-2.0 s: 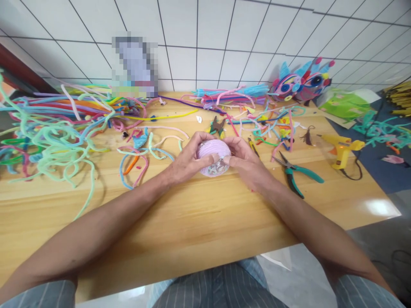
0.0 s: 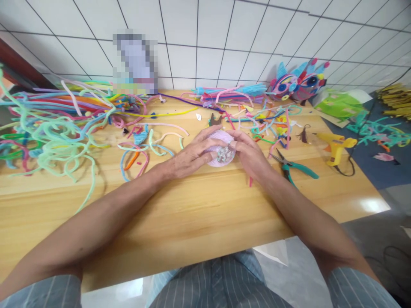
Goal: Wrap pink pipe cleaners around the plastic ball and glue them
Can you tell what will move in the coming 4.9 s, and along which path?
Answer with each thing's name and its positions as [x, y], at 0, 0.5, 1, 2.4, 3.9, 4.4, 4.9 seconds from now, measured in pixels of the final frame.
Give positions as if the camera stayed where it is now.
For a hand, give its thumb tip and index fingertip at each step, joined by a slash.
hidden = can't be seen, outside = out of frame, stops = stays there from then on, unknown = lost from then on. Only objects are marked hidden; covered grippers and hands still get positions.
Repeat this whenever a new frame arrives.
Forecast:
yellow hot glue gun: [336, 145] [336, 145] [338, 145] [258, 156] stops
left hand: [216, 156]/[227, 146] [213, 159]/[224, 144] [217, 163]/[225, 145] [216, 160]/[225, 135] stops
right hand: [229, 144]/[226, 135] [272, 141]/[273, 132] [320, 151]/[330, 156] [251, 165]/[251, 165] stops

